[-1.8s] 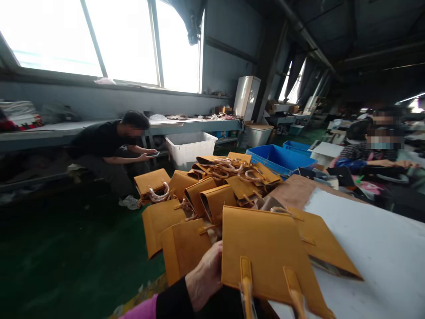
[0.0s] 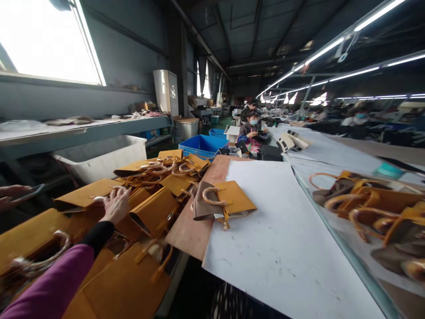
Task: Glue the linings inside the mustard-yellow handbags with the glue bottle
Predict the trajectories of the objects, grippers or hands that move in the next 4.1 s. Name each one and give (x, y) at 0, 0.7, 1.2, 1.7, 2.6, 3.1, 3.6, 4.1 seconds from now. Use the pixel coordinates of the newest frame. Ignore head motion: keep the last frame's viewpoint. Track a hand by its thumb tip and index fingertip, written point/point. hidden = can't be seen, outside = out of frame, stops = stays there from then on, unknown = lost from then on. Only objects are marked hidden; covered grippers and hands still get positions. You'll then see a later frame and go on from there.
mustard-yellow handbag: (92, 194) (190, 172) stops
mustard-yellow handbag with brown lining: (224, 200) (243, 201) (292, 228) (355, 281) (339, 259) (306, 248) (293, 249) (318, 260)
left hand: (133, 200)/(139, 192) (233, 199)/(235, 201) (267, 193)/(266, 189) (312, 231)/(303, 227) (286, 270)/(272, 258) (276, 280)/(258, 274) (264, 281)/(248, 261) (286, 225)/(294, 212)

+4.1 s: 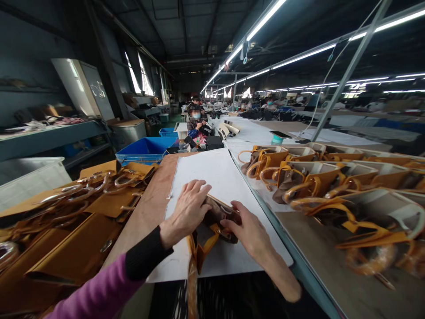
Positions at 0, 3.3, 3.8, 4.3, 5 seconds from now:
mustard-yellow handbag with brown lining: (211, 229) hidden hidden (234, 225) (222, 228)

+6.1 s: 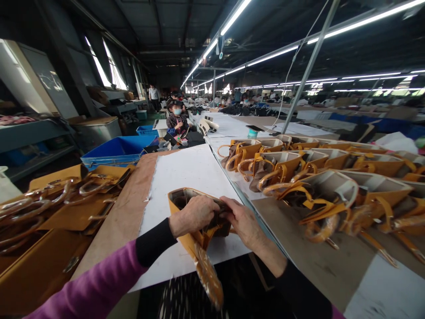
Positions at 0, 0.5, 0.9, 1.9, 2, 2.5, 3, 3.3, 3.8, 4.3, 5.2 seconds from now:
left hand: (210, 212)/(215, 218) (202, 201)/(204, 207) (201, 198)/(203, 203) (199, 196)/(199, 203) (199, 196)/(199, 202) (198, 195)/(200, 200) (198, 194)/(200, 201) (198, 196)/(200, 201) (197, 197)/(199, 202) (170, 207)/(183, 183) (180, 198)/(191, 194)
right hand: (228, 213)/(219, 199) (226, 210)/(222, 207) (224, 206)/(216, 201) (225, 199)/(221, 204) (225, 198)/(223, 203) (222, 198)/(219, 194) (221, 199)/(220, 201) (221, 197)/(220, 201) (212, 196)/(211, 204) (210, 197)/(214, 203) (216, 196)/(219, 202)

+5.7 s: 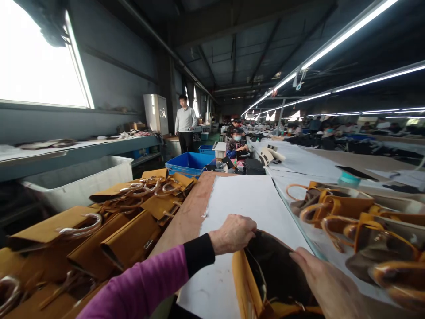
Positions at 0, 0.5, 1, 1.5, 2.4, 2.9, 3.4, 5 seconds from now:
mustard-yellow handbag with brown lining: (272, 276) (267, 271) (275, 285) (274, 284) (273, 284) (273, 288) (276, 288) (281, 293)
left hand: (253, 238)/(253, 238) (250, 235)/(250, 239) (250, 234)/(249, 238) (250, 233)/(253, 232) (253, 236)/(258, 240) (251, 235)/(257, 239) (252, 233)/(249, 220) (250, 261)/(252, 260)
right hand: (293, 258)/(297, 264) (294, 262)/(296, 269) (293, 259)/(299, 271) (293, 259)/(298, 269) (265, 239)/(267, 244) (260, 237)/(264, 242) (261, 233)/(264, 240) (323, 278)/(333, 295)

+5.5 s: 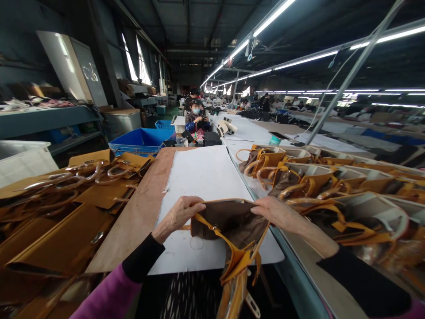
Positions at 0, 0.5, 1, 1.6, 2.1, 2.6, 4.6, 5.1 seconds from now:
mustard-yellow handbag with brown lining: (230, 229) (238, 228) (239, 231) (232, 237) (229, 232) (228, 234) hidden hidden
left hand: (205, 206)/(205, 212) (212, 202)/(218, 201) (232, 200)/(233, 199) (230, 197)/(231, 200) (230, 193)/(230, 200) (231, 193)/(230, 199) (205, 216)/(207, 205) unknown
right hand: (255, 209)/(265, 219) (258, 212)/(268, 222) (254, 213)/(262, 222) (243, 202)/(246, 205) (240, 195)/(240, 200) (241, 192)/(240, 199) unknown

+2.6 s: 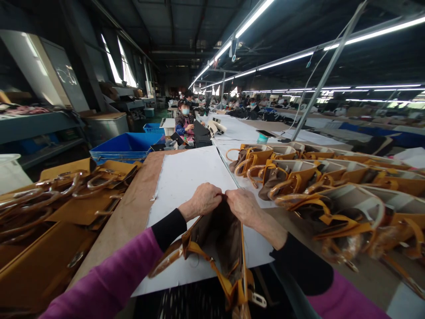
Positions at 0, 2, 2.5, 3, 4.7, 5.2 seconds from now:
mustard-yellow handbag with brown lining: (218, 241) hidden hidden (214, 231) hidden (213, 233)
left hand: (218, 197)/(218, 203) (193, 224)/(195, 212) unknown

